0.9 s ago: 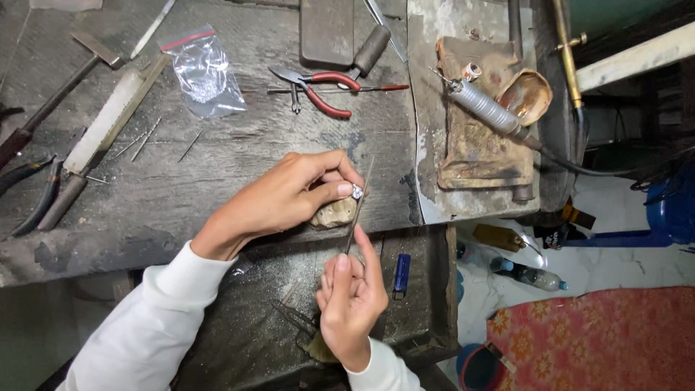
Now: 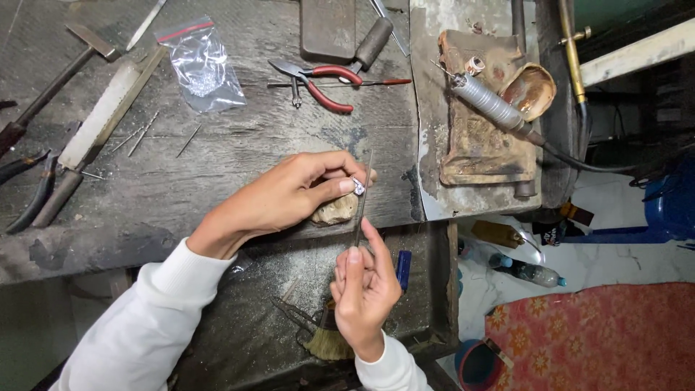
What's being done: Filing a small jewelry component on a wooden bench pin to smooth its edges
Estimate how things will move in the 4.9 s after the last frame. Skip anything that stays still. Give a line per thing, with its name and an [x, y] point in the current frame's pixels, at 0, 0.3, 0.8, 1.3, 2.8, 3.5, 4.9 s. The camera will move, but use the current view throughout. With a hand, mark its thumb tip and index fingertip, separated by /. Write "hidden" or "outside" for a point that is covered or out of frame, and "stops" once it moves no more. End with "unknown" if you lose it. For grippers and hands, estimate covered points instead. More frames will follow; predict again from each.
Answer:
thin metal needle file: [363, 203] [368, 182] [368, 187] [362, 200] [364, 211] [366, 196] [364, 185]
right hand: [352, 253]/[363, 222] [354, 234]/[368, 199] [343, 238]/[368, 203] [336, 251]/[361, 217] [359, 262]/[369, 225] [366, 246]/[373, 213] [384, 215]/[368, 192]

